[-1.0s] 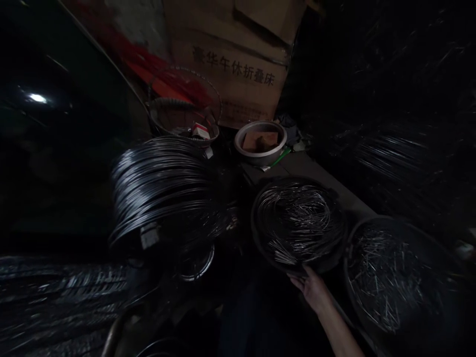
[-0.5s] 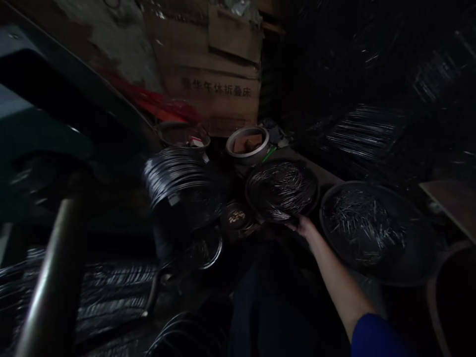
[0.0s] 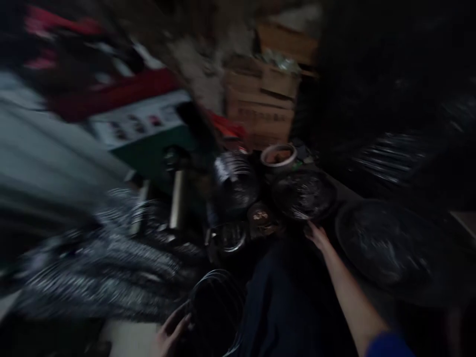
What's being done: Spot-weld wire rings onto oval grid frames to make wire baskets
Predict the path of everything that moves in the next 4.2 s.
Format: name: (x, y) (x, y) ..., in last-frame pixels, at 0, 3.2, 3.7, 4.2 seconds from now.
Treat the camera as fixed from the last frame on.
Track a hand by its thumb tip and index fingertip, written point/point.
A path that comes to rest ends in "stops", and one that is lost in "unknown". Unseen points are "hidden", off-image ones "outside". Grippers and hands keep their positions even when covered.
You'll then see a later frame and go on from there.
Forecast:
oval wire basket frame: (217, 312) (219, 314) (245, 292) (268, 272)
gray basin of short wire pieces: (388, 244) (381, 232) (379, 230) (376, 227)
left hand: (189, 310)/(190, 304) (206, 347)/(196, 348) unknown

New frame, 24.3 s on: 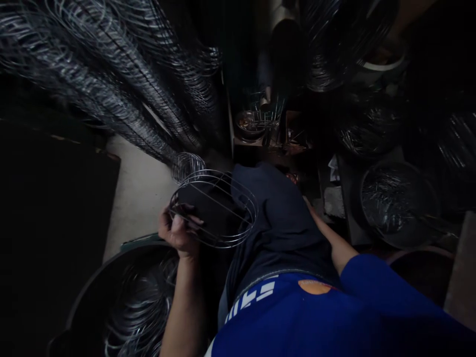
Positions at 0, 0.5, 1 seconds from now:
oval wire basket frame: (213, 208) (213, 213) (224, 209)
left hand: (182, 215)/(178, 203) (180, 216)/(173, 202) (190, 205)/(182, 193)

